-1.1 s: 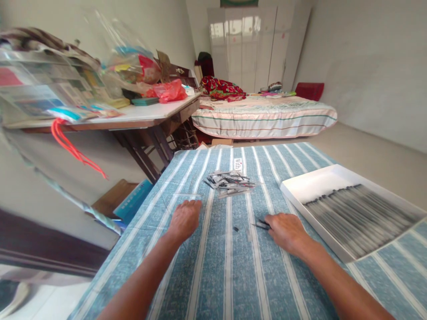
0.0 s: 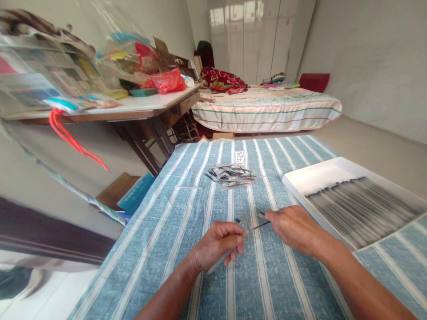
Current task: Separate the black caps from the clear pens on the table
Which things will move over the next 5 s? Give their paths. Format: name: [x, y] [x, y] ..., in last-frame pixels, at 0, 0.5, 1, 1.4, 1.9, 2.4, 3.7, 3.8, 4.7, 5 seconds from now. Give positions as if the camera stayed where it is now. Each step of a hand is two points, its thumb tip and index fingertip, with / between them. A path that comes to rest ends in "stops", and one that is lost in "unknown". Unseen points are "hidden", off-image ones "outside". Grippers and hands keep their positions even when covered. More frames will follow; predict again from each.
clear pen barrel: [226, 252] [234, 247] [222, 243] [221, 246] [227, 249] [228, 250] [228, 255] stops
small black end cap: [238, 220] [237, 221] [237, 221] [243, 217] [246, 224] [247, 227] hidden hidden hidden hidden
left hand: [243, 241]/[246, 241] [240, 233]/[244, 231] [230, 224]/[234, 210] [231, 228]/[237, 216] [239, 234]/[244, 225] [240, 236]/[245, 228] [242, 242]/[246, 238] [243, 243]/[246, 238] [244, 240]/[246, 236] [244, 239]/[245, 235]
right hand: [277, 220]/[274, 224] [259, 224]/[252, 223] [242, 224]/[242, 225] [246, 218]/[243, 222] [248, 223]/[246, 225] [248, 225]/[248, 228] [247, 234]/[253, 242] [246, 232]/[258, 244] [246, 229]/[252, 235] [247, 228]/[253, 234]

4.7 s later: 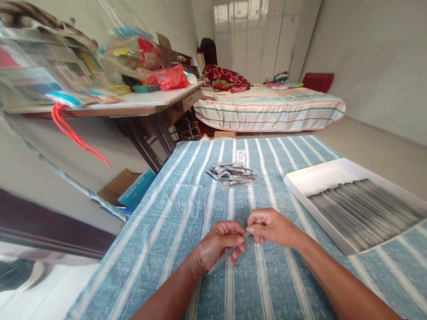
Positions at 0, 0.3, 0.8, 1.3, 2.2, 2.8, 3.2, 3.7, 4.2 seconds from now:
clear pen barrel: [228, 252] [229, 252] [230, 252] [235, 259] [218, 211] [221, 215] [224, 218] [228, 217] [323, 173]
small black end cap: hidden hidden hidden hidden [198, 199] [201, 204] [202, 206] [204, 206] hidden
left hand: [244, 239]/[246, 235] [244, 238]/[245, 234] [247, 241]/[245, 235] [249, 245]/[245, 253] [216, 205]/[213, 208] [220, 209]/[220, 212] [222, 211]/[221, 214] [226, 211]/[225, 214] [231, 212]/[232, 211]
right hand: [246, 228]/[251, 234] [247, 227]/[253, 233] [247, 226]/[255, 235] [248, 224]/[258, 233] [245, 232]/[250, 232] [242, 229]/[246, 233] [244, 227]/[247, 234] [242, 225]/[243, 225] [348, 186]/[345, 186]

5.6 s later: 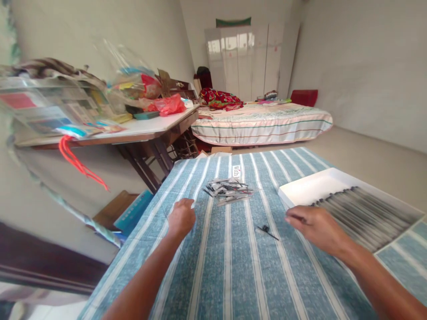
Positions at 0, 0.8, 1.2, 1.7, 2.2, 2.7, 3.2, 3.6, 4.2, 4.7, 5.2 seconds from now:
clear pen barrel: [193, 204] [229, 257] [230, 260] [231, 262] [236, 251] [234, 257] [236, 263] [238, 264] [237, 268] [235, 273] [235, 273]
small black end cap: [266, 228] [266, 228] [266, 228] [266, 228] [265, 226] [265, 224] [259, 232] [257, 239] [257, 245] [258, 250] [257, 250]
left hand: [195, 209]/[198, 204] [239, 246]/[242, 246] [242, 251]/[248, 244] [243, 255]/[250, 248] [240, 249]/[245, 242] [239, 248]/[244, 240] [244, 253]/[250, 248] [245, 255]/[251, 251] [246, 259]/[253, 256] [246, 263]/[254, 261] [246, 262]/[253, 259]

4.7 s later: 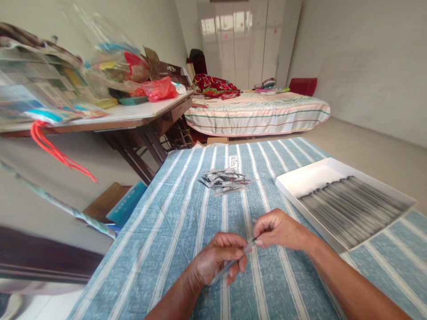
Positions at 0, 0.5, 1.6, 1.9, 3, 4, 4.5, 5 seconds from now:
clear pen barrel: [232, 263] [231, 263] [231, 262] [231, 262] [233, 259] [234, 262] [243, 249] [226, 231]
small black end cap: [254, 240] [253, 240] hidden hidden hidden hidden [253, 229] [218, 207]
left hand: [242, 252]/[250, 251] [242, 252]/[249, 249] [244, 253]/[248, 246] [244, 253]/[248, 245] [244, 251]/[247, 245] [245, 249]/[247, 256] [252, 250]/[249, 259] [229, 222]/[226, 226]
right hand: [256, 244]/[258, 243] [254, 244]/[256, 245] [250, 237]/[263, 249] [249, 235]/[260, 246] [249, 232]/[258, 240] [249, 234]/[264, 244] [255, 219]/[262, 231] [256, 224]/[257, 224]

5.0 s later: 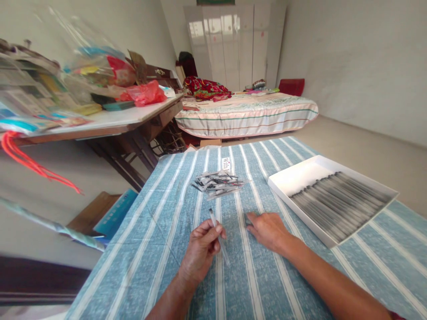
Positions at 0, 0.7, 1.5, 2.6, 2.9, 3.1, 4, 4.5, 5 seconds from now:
clear pen barrel: [219, 236] [212, 226] [216, 227] [221, 228] [259, 196] [321, 171] hidden hidden hidden
small black end cap: [211, 212] [190, 227] [191, 227] [197, 227] hidden hidden hidden hidden hidden
clear pen cap: [248, 223] [247, 224] [240, 227] hidden hidden hidden hidden hidden hidden
left hand: [222, 226]/[219, 231] [212, 223]/[208, 225] [214, 225]/[213, 224] [220, 226]/[220, 225] [220, 225]/[223, 221] [225, 228]/[227, 224] [228, 230]/[229, 227] [228, 224]/[229, 225] [224, 180]/[220, 172]
right hand: [250, 226]/[252, 226] [248, 216]/[246, 220] [238, 231]/[240, 229] [238, 233]/[240, 235] [276, 199]/[276, 202] [340, 179]/[337, 181] [375, 188]/[371, 191] [269, 204]/[265, 201] [245, 221]/[246, 208]

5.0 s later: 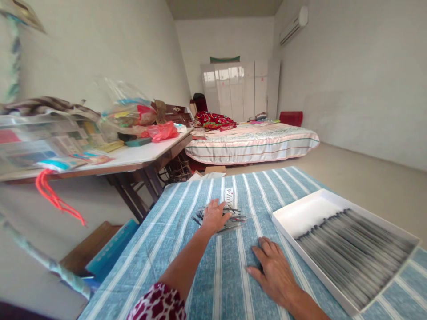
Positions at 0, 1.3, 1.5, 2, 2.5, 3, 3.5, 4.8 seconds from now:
pile of pen parts: [219, 218] [219, 220] [219, 214] [219, 211] [216, 206] [215, 206] [222, 201] [224, 198]
left hand: [229, 214]/[226, 205] [231, 236]/[230, 222] [227, 218]/[226, 211] [228, 228]/[231, 215] [223, 212]/[224, 204] [208, 223]/[204, 207] [219, 207]/[215, 197] [225, 204]/[223, 195]

